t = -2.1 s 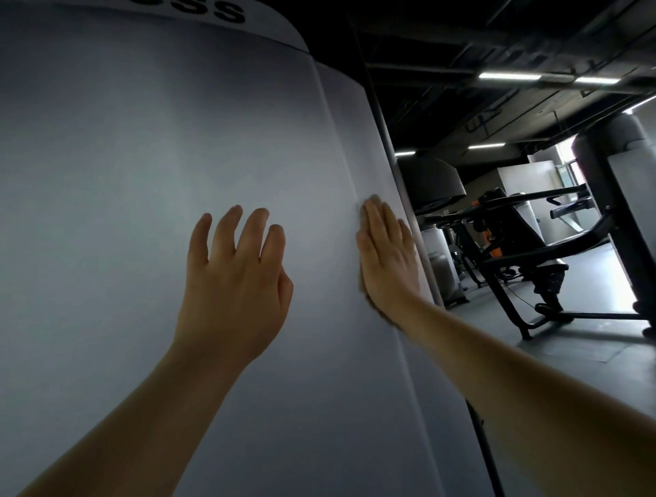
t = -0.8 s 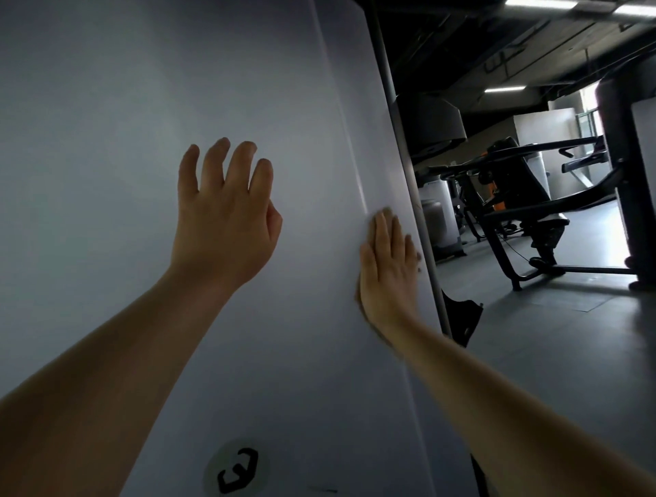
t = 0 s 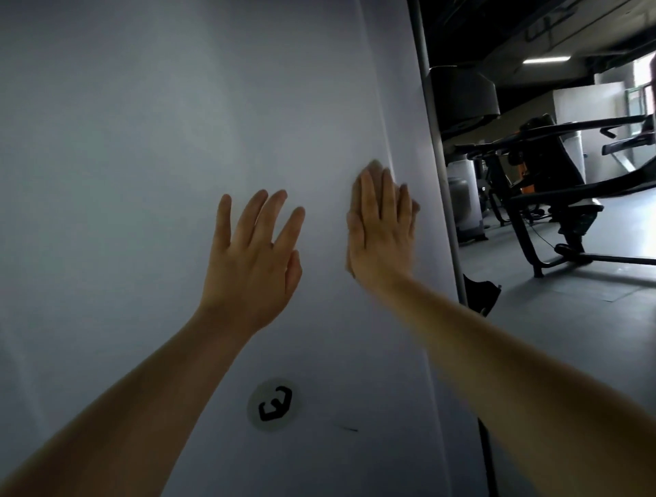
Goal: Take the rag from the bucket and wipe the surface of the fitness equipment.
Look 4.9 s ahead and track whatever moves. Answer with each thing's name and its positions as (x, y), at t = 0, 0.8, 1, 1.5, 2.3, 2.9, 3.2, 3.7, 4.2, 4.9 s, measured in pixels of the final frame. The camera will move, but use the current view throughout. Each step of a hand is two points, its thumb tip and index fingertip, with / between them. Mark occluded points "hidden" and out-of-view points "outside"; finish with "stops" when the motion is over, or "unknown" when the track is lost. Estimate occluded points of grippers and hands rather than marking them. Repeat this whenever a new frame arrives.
brown cleaning rag: (379, 210) (291, 155) (276, 258) (217, 180) (147, 245) (138, 400) (148, 401) (83, 472) (53, 488) (97, 426)
left hand: (289, 246)/(288, 206) (143, 238)/(128, 193) (143, 252)/(123, 201) (109, 247)/(102, 195) (24, 325)/(17, 274) (114, 395)/(83, 358) (99, 398)/(106, 379) (16, 385)/outside (11, 388)/(11, 373) (61, 358)/(64, 318)
right hand: (354, 207)/(376, 168) (253, 172)/(262, 117) (231, 286)/(225, 234) (171, 209)/(161, 150) (97, 284)/(78, 228) (127, 400)/(115, 363) (128, 389)/(131, 316) (85, 397)/(128, 395) (110, 389)/(130, 414) (37, 397)/(50, 351)

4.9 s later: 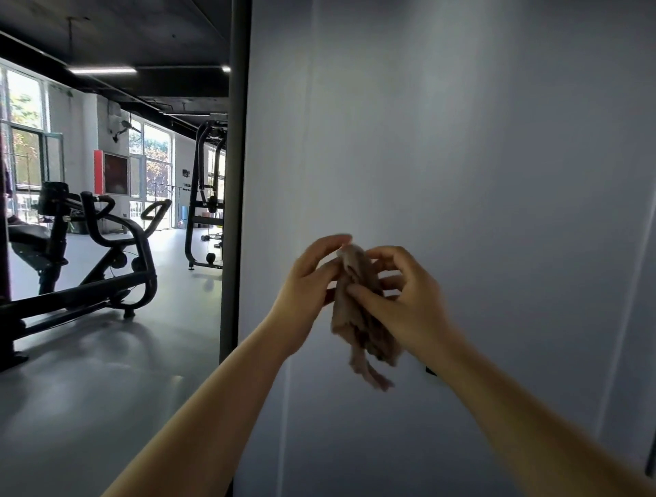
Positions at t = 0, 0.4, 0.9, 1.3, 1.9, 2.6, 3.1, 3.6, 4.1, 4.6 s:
brown cleaning rag: (362, 313) (372, 317) (361, 317) (357, 268) (356, 237) (339, 317) (325, 287) (321, 310) (329, 312) (380, 251)
left hand: (345, 263)/(356, 239) (346, 290)/(353, 269) (361, 249)/(368, 270) (349, 220)/(361, 219) (402, 247)/(375, 207) (375, 327)/(365, 288) (353, 294)/(333, 252) (351, 318)/(331, 277) (357, 324)/(345, 278) (418, 272)/(412, 228)
right hand: (344, 280)/(361, 256) (402, 247)/(397, 258) (356, 316)/(357, 318) (439, 252)/(445, 232) (419, 273)/(446, 230) (426, 271)/(446, 232) (424, 270)/(448, 230) (424, 270)/(447, 229) (424, 270)/(446, 230) (434, 267)/(448, 238)

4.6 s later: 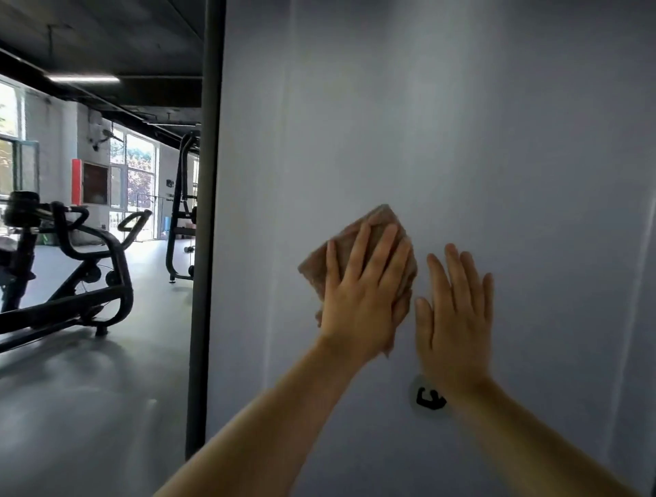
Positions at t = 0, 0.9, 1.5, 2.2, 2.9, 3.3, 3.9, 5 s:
brown cleaning rag: (364, 266) (297, 227) (315, 207) (281, 275) (296, 352) (217, 381) (257, 372) (355, 447)
left hand: (405, 289)/(398, 241) (332, 250)/(328, 201) (351, 225)/(348, 179) (316, 275)/(280, 235) (337, 360)/(313, 315) (230, 364)/(212, 357) (284, 374)/(256, 334) (391, 482)/(399, 442)
right hand: (422, 285)/(436, 253) (348, 258)/(367, 215) (330, 269)/(353, 230) (321, 272)/(339, 234) (318, 277)/(335, 241) (328, 340)/(332, 299) (312, 361)/(322, 319) (429, 435)/(433, 398)

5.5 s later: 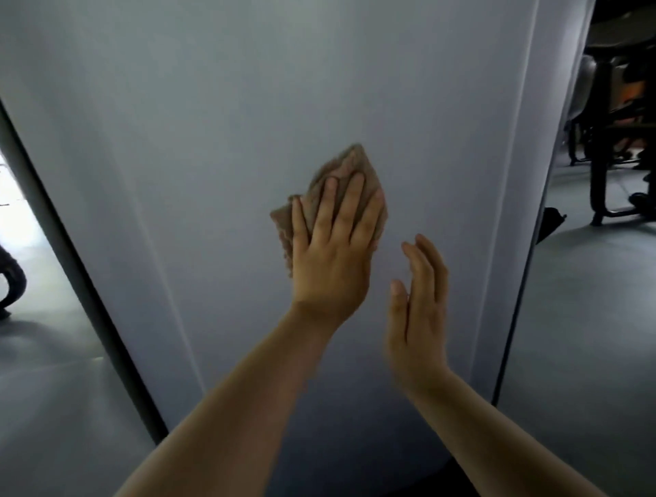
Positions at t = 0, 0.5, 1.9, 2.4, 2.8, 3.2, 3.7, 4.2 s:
brown cleaning rag: (332, 210) (376, 273) (392, 319) (400, 327) (401, 332) (409, 264) (398, 300) (476, 120)
left hand: (364, 242)/(369, 190) (359, 301)/(383, 293) (322, 271)/(322, 233) (323, 272)/(321, 233) (323, 274)/(321, 234) (327, 274)/(322, 237) (328, 274)/(324, 237) (383, 203)/(395, 158)
right hand: (399, 268)/(403, 237) (354, 309)/(373, 258) (382, 330)/(399, 288) (384, 338)/(410, 298) (392, 330)/(426, 295) (374, 268)/(398, 226) (359, 321)/(364, 280) (432, 132)/(472, 76)

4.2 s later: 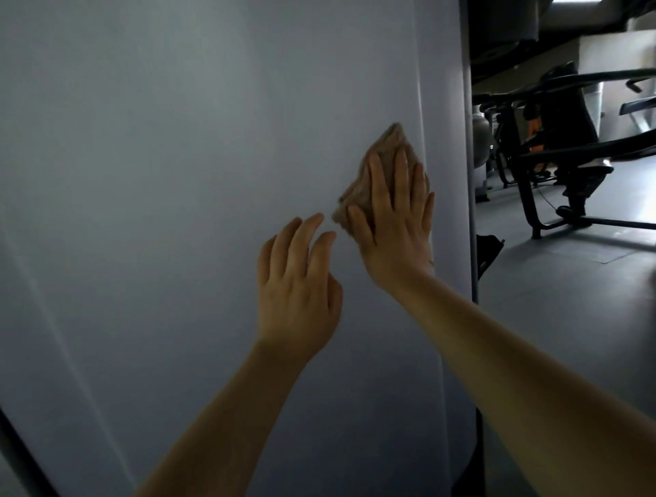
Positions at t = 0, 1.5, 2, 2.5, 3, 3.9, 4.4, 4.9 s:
brown cleaning rag: (387, 190) (443, 264) (462, 282) (459, 226) (456, 290) (436, 288) (429, 281) (380, 367)
left hand: (318, 273)/(321, 231) (378, 261)/(381, 224) (378, 260)/(381, 223) (380, 258)/(385, 220) (380, 255)/(384, 220) (383, 255)/(386, 219) (372, 255)/(386, 217) (284, 321)/(278, 268)
right hand: (351, 204)/(376, 153) (422, 272)/(453, 238) (451, 270)/(478, 254) (441, 215)/(463, 187) (444, 269)/(465, 254) (415, 293)/(443, 262) (395, 280)/(435, 250) (341, 395)/(343, 351)

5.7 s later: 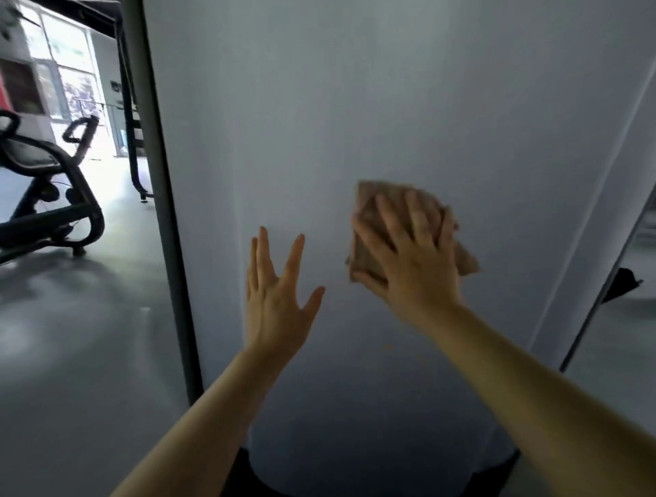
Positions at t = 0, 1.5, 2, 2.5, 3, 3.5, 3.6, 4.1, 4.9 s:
brown cleaning rag: (403, 234) (247, 324) (223, 279) (241, 385) (214, 336) (229, 429) (241, 440) (248, 363) (263, 434)
left hand: (322, 283)/(296, 228) (243, 318)/(214, 307) (220, 263)/(180, 249) (227, 370)/(199, 379) (216, 329)/(183, 316) (218, 421)/(207, 426) (219, 429)/(218, 445) (263, 342)/(220, 343) (263, 418)/(230, 422)
right hand: (354, 271)/(359, 209) (263, 336)/(241, 302) (267, 323)/(255, 281) (281, 364)/(266, 324) (280, 383)/(266, 345) (283, 388)/(266, 355) (283, 388)/(266, 356) (297, 365)/(288, 327) (310, 422)/(301, 380)

